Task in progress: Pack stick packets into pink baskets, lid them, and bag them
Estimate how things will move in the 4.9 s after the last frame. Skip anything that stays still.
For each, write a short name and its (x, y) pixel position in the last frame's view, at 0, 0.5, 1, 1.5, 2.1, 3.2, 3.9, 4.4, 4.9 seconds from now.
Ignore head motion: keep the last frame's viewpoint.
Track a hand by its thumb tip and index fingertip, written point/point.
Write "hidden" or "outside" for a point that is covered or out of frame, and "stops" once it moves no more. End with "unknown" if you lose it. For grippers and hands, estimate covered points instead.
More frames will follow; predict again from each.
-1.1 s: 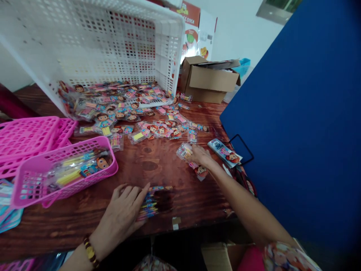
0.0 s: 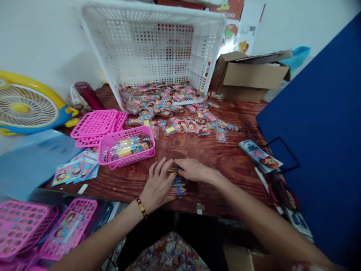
pink plastic basket: (127, 147) (127, 147) (131, 147) (137, 158) (167, 171) (169, 169) (174, 171) (152, 165) (143, 161)
bundle of stick packets: (178, 183) (174, 182) (170, 183) (203, 169) (175, 162) (173, 167) (171, 169) (155, 163) (146, 160)
bundle of stick packets: hidden hidden hidden hidden hidden hidden hidden (177, 127) (182, 144)
left hand: (175, 195)/(176, 174) (174, 196)/(174, 170) (120, 142)/(115, 133) (123, 156)/(122, 152) (173, 191)/(163, 178) (169, 175)/(162, 170) (169, 174)/(167, 166) (152, 164)/(146, 161) unknown
right hand: (178, 171)/(171, 165) (177, 194)/(171, 168) (177, 194)/(172, 171) (202, 179)/(207, 160) (175, 174)/(181, 155) (179, 170)/(175, 166) (175, 167)/(166, 156) (187, 133)/(183, 130) (185, 147)/(188, 137)

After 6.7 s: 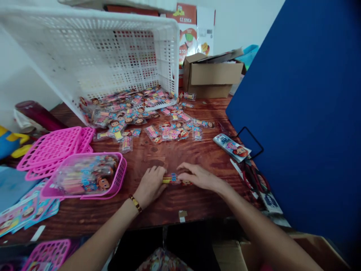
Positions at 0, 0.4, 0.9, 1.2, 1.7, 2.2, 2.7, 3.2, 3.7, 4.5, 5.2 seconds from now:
bundle of stick packets: (174, 179) (165, 189) (155, 196) (154, 201) (154, 201) (153, 200) (154, 208) (154, 207) (155, 206) (154, 205) (162, 202)
pink stick packet with cartoon girl: hidden (168, 134) (152, 171) (155, 179) (155, 179) (155, 179) (155, 179) (148, 185) (156, 173) (168, 155) (174, 163)
pink stick packet with cartoon girl: (153, 135) (153, 135) (162, 159) (174, 172) (183, 179) (185, 168) (186, 157) (148, 182) hidden hidden hidden
pink stick packet with cartoon boy: hidden hidden (156, 140) (152, 146) (152, 146) (152, 146) (152, 146) (152, 146) (152, 146) (152, 146) (170, 162)
left hand: (165, 184)/(167, 176) (157, 191)/(156, 192) (151, 202)/(152, 201) (151, 208)/(151, 202) (149, 208)/(149, 203) (150, 208)/(150, 202) (151, 211)/(153, 206) (150, 211)/(154, 207) (150, 212)/(155, 207) (151, 211)/(154, 205) (151, 216)/(156, 194)
right hand: (179, 178)/(177, 174) (170, 154)/(170, 153) (169, 173)/(163, 161) (176, 166)/(168, 165) (187, 173)/(180, 173) (190, 168)/(185, 164) (187, 159)/(184, 153) (160, 179)/(156, 175) unknown

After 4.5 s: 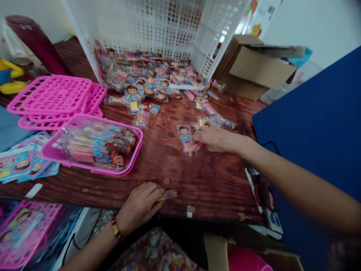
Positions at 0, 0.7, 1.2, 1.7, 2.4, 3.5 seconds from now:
bundle of stick packets: (167, 196) (175, 196) (179, 202) (176, 202) (178, 191) (181, 198)
pink stick packet with cartoon girl: (193, 148) (193, 158) (185, 169) (182, 166) (179, 184) hidden
pink stick packet with cartoon boy: (186, 139) (195, 158) (188, 172) (185, 169) hidden hidden
left hand: (162, 201)/(165, 196) (160, 206)/(170, 186) (163, 213)/(172, 189) (162, 207)/(172, 188) (165, 199)/(163, 178) (175, 213)/(167, 178)
right hand: (203, 141)/(196, 144) (199, 150)/(197, 149) (194, 173)/(190, 165) (189, 171)/(187, 161) (182, 207)/(178, 180) (192, 211)/(187, 187)

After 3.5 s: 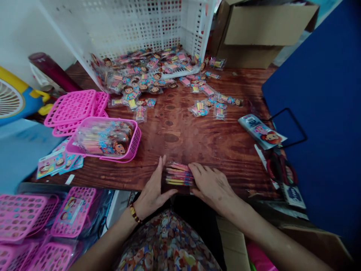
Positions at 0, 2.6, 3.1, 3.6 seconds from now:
right hand: (193, 187)/(186, 166) (203, 113)/(208, 116) (201, 108)/(204, 107) (197, 104)/(201, 104)

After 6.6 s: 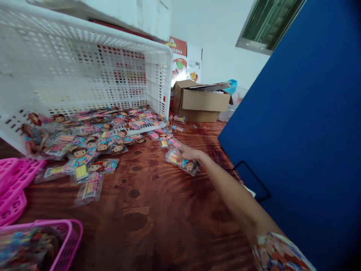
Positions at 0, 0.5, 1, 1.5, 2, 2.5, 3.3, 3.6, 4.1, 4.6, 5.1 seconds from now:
bundle of stick packets: hidden hidden outside outside outside (160, 268) outside outside outside outside outside
small bunch of stick packets: (182, 160) (183, 172) (175, 182) (138, 263) hidden hidden hidden hidden hidden hidden hidden
yellow stick packet: hidden hidden hidden hidden hidden (121, 167) (179, 177) (146, 200) (141, 220) (142, 256) hidden
multicolour stick packet: (90, 188) (90, 188) (90, 188) (90, 188) (90, 188) (119, 193) (149, 204) (150, 205) (169, 198) stops
right hand: (180, 162)/(176, 157) (182, 174)/(180, 166) (170, 185)/(171, 173) outside/(135, 261) (127, 217)/(124, 217) (112, 190)/(115, 174) (180, 180)/(180, 174) (151, 204)/(148, 190) (143, 226)/(142, 216) (141, 255)/(134, 265) outside/(143, 254)

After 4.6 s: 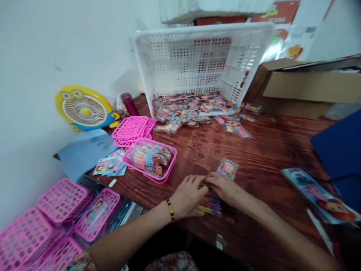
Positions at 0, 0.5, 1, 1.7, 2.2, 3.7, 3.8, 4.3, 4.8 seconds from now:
yellow stick packet: (208, 184) hidden hidden hidden (214, 188) (213, 181) stops
left hand: (202, 214)/(205, 190) (204, 211)/(207, 184) (206, 209)/(209, 178) (203, 213)/(210, 182) (199, 213)/(212, 189) (199, 215)/(210, 197) stops
right hand: (208, 182)/(201, 186) (214, 213)/(205, 187) (214, 206)/(207, 186) (208, 207)/(204, 190) (217, 190)/(210, 188) (222, 179)/(219, 181) (223, 179)/(219, 180) (221, 179)/(218, 182) (219, 183)/(218, 188)

